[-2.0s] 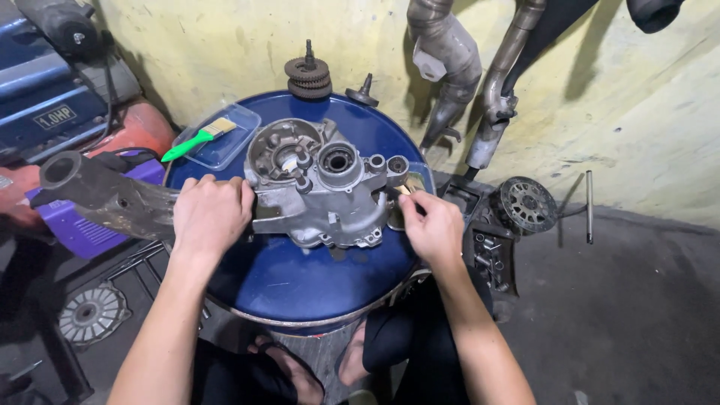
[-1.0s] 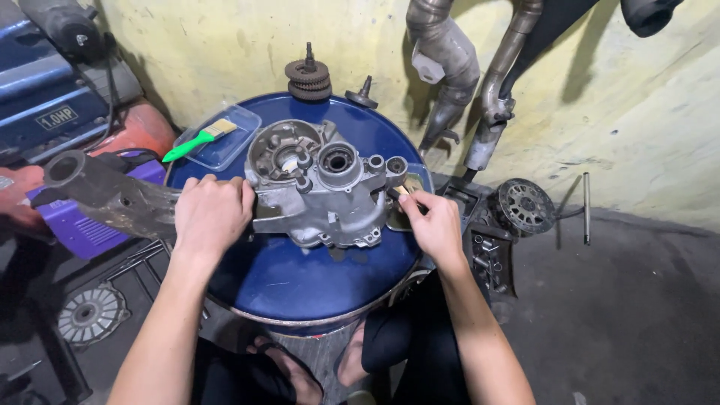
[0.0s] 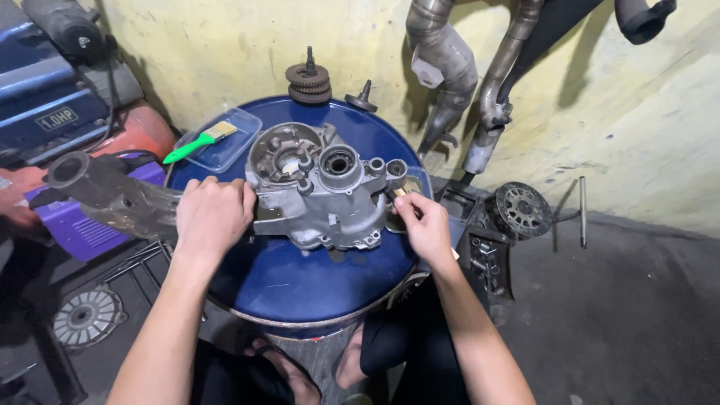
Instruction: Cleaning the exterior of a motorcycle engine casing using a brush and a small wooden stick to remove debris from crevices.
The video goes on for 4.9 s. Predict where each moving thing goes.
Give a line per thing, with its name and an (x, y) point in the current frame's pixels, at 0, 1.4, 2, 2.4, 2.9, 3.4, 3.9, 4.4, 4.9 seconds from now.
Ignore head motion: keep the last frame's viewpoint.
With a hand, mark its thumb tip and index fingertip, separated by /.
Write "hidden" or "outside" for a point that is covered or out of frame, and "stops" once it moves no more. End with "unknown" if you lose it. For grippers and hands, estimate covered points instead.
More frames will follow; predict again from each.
small black scrubbing brush: (414, 208) hidden (415, 230) (412, 230) (408, 229) (410, 229) (411, 233) stops
right hand: (398, 200)/(394, 210) (400, 204)/(400, 212) (402, 212)/(404, 221) (399, 199)/(399, 206) (400, 214)/(400, 222) (394, 202)/(393, 210) (397, 217)/(399, 224) (393, 197)/(394, 203) (396, 209)/(398, 214)

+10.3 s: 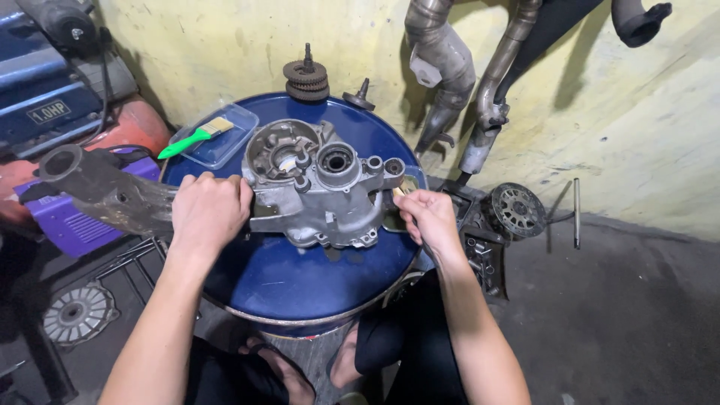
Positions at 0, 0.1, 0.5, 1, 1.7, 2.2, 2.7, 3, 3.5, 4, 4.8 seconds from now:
small black scrubbing brush: hidden (419, 230) (417, 225) (413, 218) (419, 203) (413, 205) (397, 212) (409, 208) (393, 211) (390, 218) (352, 234)
right hand: (397, 197)/(401, 208) (400, 211)/(405, 220) (396, 191)/(396, 196) (410, 199)/(407, 208) (410, 198)/(414, 198) (401, 202)/(403, 202) (389, 213)/(389, 215) (401, 209)/(397, 200) (394, 214)/(388, 203) (392, 227)/(384, 216) (365, 249)/(361, 265)

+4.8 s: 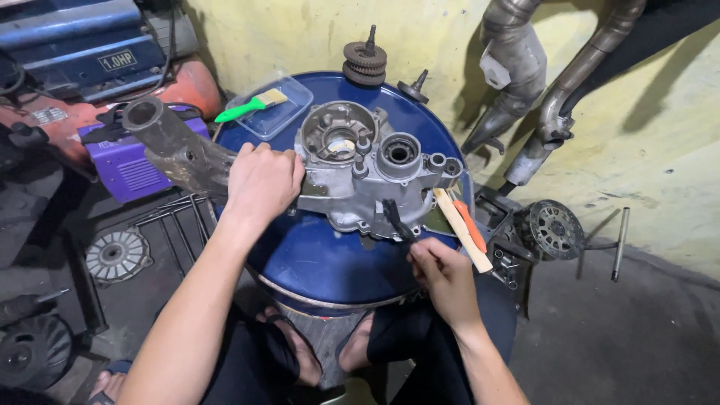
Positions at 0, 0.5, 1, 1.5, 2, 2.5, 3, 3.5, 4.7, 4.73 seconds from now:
small black scrubbing brush: (403, 230) (411, 250) (396, 227) (397, 259) (395, 241) (390, 259) (366, 247) (379, 253) (336, 239) (335, 238)
right hand: (414, 246)/(407, 261) (424, 269)/(412, 277) (405, 246)/(393, 259) (408, 280)/(398, 292) (403, 260)/(391, 264) (405, 279)/(403, 278) (370, 256)/(368, 255) (387, 262)/(390, 269) (344, 255)/(355, 260) (345, 256)/(357, 262)

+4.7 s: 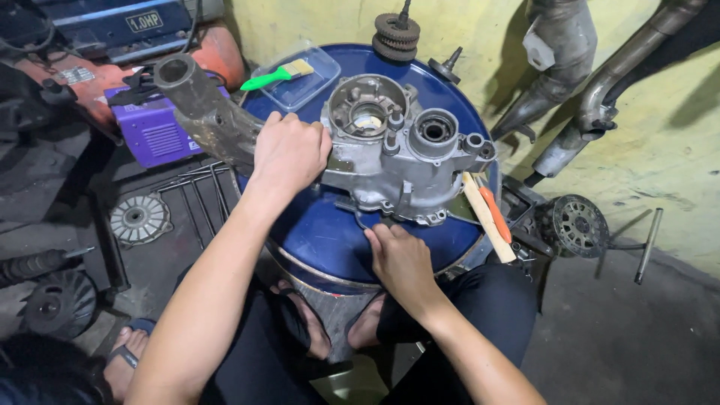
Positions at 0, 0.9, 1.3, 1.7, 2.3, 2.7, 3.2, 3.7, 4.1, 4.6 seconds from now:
small black scrubbing brush: (358, 217) (358, 219) (391, 233) (369, 227) (402, 233) (371, 224) (401, 239) (361, 218) (396, 238) (371, 225)
right hand: (367, 236)/(378, 243) (364, 233)/(378, 244) (400, 247)/(407, 257) (380, 242)/(391, 255) (415, 244)/(416, 250) (379, 242)/(385, 247) (412, 253)/(416, 257) (367, 232)/(371, 234) (397, 247)/(402, 251) (378, 238)/(389, 255)

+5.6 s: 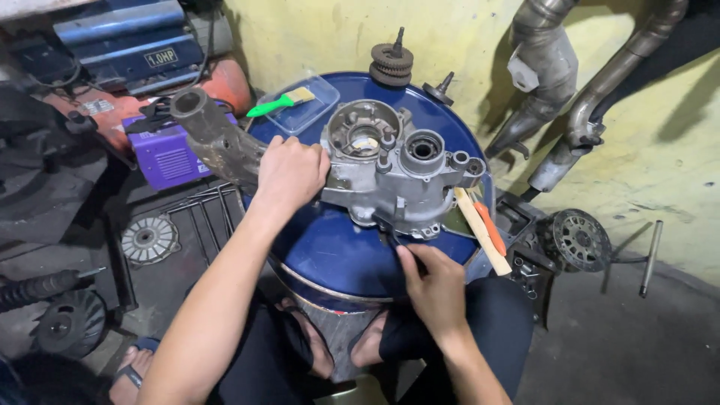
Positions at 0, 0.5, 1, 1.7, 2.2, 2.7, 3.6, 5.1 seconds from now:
small black scrubbing brush: (394, 237) (384, 229) (384, 227) (402, 244) (388, 238) (421, 242) (413, 211) (425, 215)
right hand: (401, 251)/(404, 252) (390, 246)/(391, 255) (389, 242)/(394, 253) (413, 256)/(417, 267) (394, 249)/(402, 263) (428, 252)/(435, 261) (414, 214)/(433, 225) (433, 224)/(450, 243)

